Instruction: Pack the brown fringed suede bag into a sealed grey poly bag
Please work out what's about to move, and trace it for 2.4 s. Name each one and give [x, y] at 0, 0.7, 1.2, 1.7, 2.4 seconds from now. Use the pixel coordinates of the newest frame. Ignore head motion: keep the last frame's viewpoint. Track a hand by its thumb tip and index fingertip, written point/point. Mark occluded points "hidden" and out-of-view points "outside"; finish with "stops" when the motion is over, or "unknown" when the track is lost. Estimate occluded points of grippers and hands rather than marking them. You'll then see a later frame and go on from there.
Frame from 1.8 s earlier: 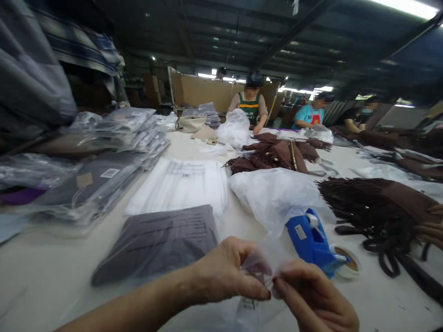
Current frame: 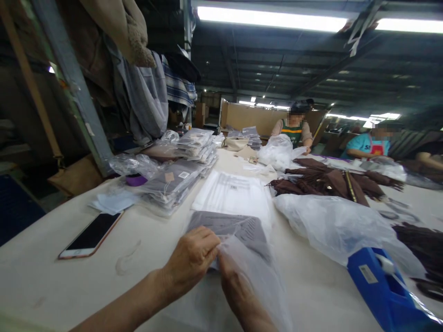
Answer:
translucent poly bag with barcode: [249, 277] [224, 263] [223, 265] [230, 279] [227, 254]
right hand: [218, 256]/[217, 245] [230, 237]/[221, 221] [231, 259]/[236, 239] unknown

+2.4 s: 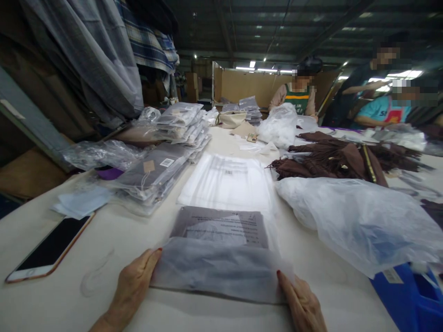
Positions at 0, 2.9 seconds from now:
left hand: [158, 253]/[160, 262] [233, 245]/[237, 228]
right hand: [283, 285]/[272, 277] [312, 306]/[318, 320]

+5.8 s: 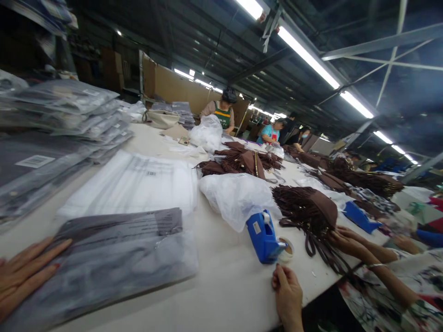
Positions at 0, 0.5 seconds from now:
right hand: [275, 266]/[275, 270] [96, 267]/[107, 275]

